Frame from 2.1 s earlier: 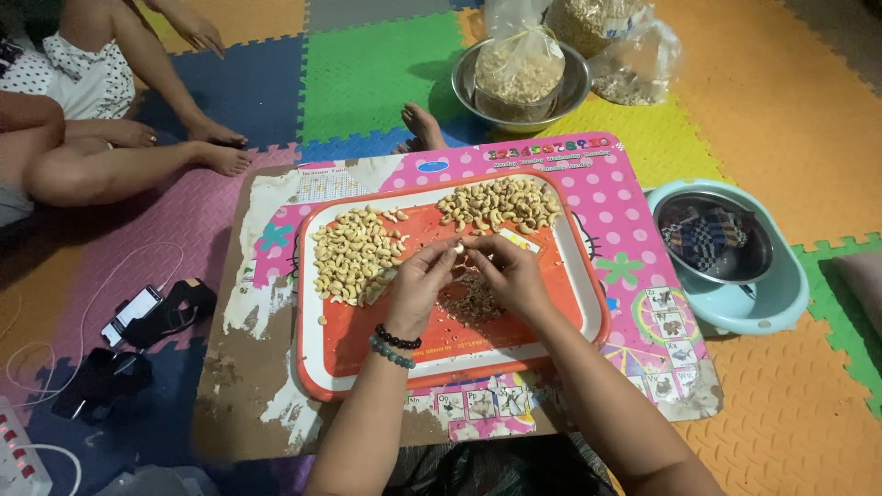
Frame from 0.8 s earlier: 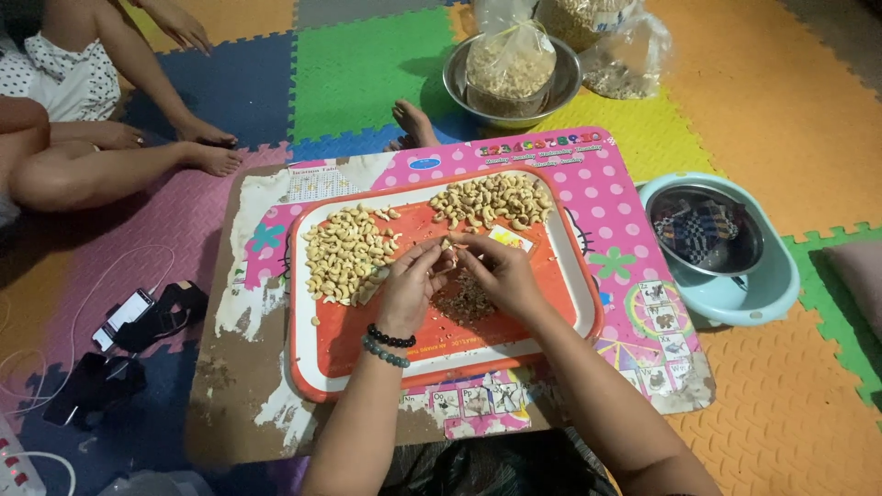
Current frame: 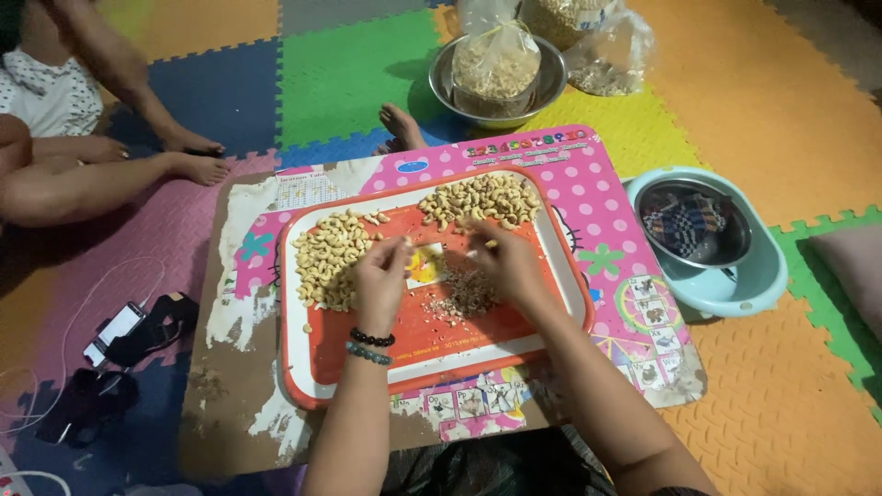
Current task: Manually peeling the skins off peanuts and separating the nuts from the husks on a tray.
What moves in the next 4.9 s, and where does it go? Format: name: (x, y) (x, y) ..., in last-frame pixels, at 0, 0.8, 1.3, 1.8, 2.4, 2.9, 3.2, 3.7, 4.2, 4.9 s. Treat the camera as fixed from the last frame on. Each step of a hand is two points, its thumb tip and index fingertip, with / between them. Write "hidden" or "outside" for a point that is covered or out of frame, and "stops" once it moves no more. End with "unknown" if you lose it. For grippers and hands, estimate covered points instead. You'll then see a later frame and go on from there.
cashew nut: hidden (455, 250) (436, 243) (434, 243) (434, 244) (433, 241) (431, 239) (435, 244) stops
left hand: (404, 245)/(405, 239) (454, 262)/(458, 239) (434, 250)/(435, 231) (428, 243)/(431, 226) (431, 246)/(430, 229) (429, 247)/(430, 236) (427, 241)/(432, 225) (428, 244)/(435, 235) (430, 244)/(438, 243) (438, 246)/(439, 238)
right hand: (468, 254)/(464, 227) (456, 257)/(461, 212) (453, 256)/(447, 235) (451, 257)/(445, 238) (452, 257)/(444, 249) (449, 251)/(441, 243) (454, 248)/(447, 233) (446, 256)/(441, 234) (450, 258)/(448, 243) (453, 249)/(450, 238)

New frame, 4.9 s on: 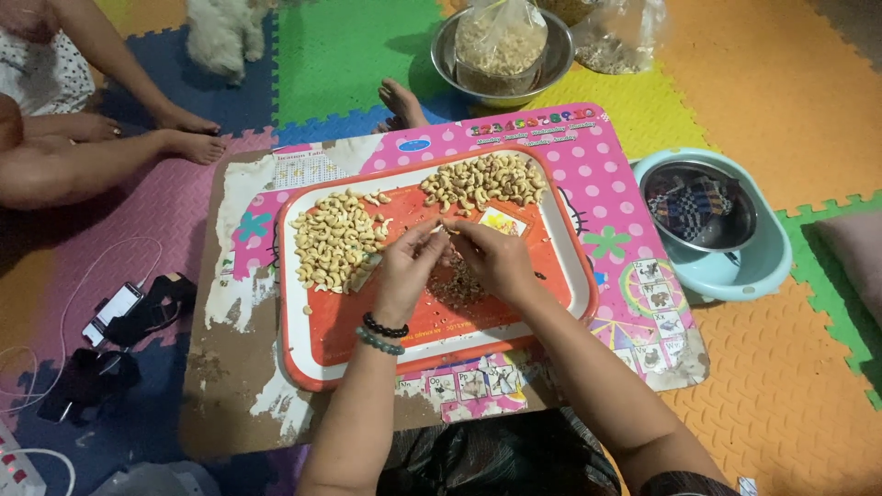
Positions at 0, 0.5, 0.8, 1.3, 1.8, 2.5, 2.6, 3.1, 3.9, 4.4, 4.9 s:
small thin black-handled knife: (492, 254) (491, 254) hidden hidden hidden hidden hidden hidden (530, 204) (509, 244) hidden
left hand: (441, 232)/(442, 223) (442, 233)/(433, 231) (432, 232)/(433, 226) (431, 232)/(434, 221) (435, 233)/(438, 218) (442, 232)/(437, 222) (441, 233)/(432, 219) (439, 237)/(434, 224) (411, 232)/(411, 213) (462, 248)/(460, 235) (432, 231)/(434, 220)
right hand: (456, 236)/(453, 224) (457, 236)/(452, 223) (459, 236)/(452, 225) (454, 236)/(447, 221) (455, 240)/(452, 218) (464, 224)/(457, 214) (463, 227)/(460, 208) (455, 236)/(450, 220) (520, 204)/(518, 181) (466, 249)/(457, 222) (453, 237)/(443, 219)

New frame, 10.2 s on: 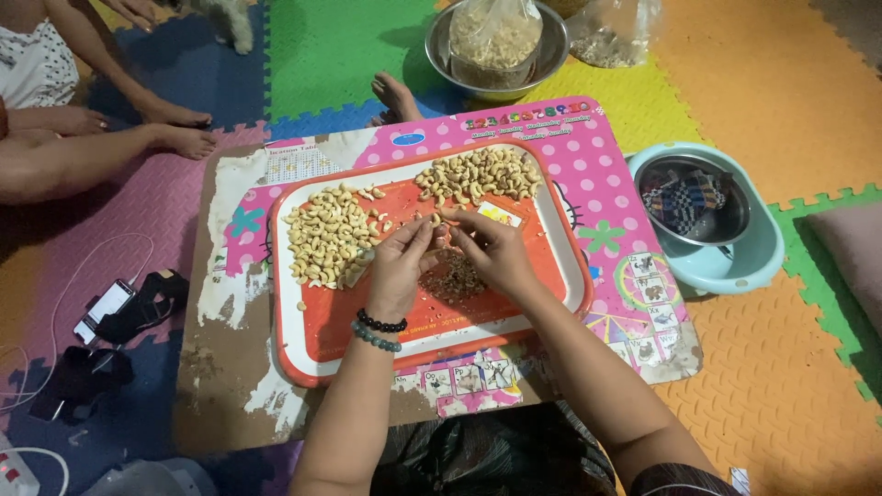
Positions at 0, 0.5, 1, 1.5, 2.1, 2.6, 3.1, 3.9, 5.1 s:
cashew nut: (436, 219) (399, 220) hidden hidden hidden hidden hidden hidden hidden
cashew nut: hidden hidden hidden (468, 226) (440, 228) stops
left hand: (429, 224)/(434, 217) (404, 219)/(400, 213) (417, 241)/(405, 225) (453, 242)/(452, 222) (435, 231)/(438, 220) (445, 238)/(443, 224) (451, 240)/(447, 227) (452, 238)/(445, 226) (445, 238)/(441, 225)
right hand: (453, 227)/(446, 213) (483, 210)/(484, 183) (471, 222)/(456, 196) (474, 228)/(475, 195) (469, 228)/(457, 206) (456, 238)/(453, 219) (460, 231)/(453, 223) (459, 234)/(454, 223) (453, 242)/(450, 222)

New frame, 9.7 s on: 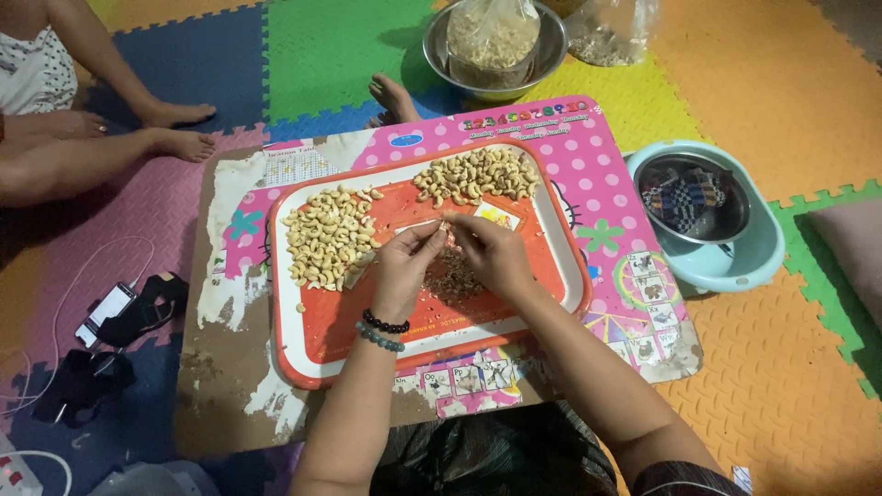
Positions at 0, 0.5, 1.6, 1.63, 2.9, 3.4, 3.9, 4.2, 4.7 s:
small thin black-handled knife: hidden (493, 250) (492, 251) (492, 251) hidden hidden hidden (500, 213) hidden
left hand: (446, 232)/(441, 225) (441, 229)/(440, 224) (445, 234)/(443, 229) (444, 234)/(442, 228) (441, 234)/(439, 226) (438, 239)/(442, 233) (386, 230)/(375, 206) (420, 232)/(419, 216) (435, 232)/(433, 218)
right hand: (454, 228)/(450, 217) (454, 229)/(452, 216) (457, 232)/(450, 221) (456, 234)/(451, 221) (457, 231)/(450, 224) (454, 242)/(451, 229) (486, 211)/(495, 171) (468, 209)/(460, 175) (444, 240)/(451, 196)

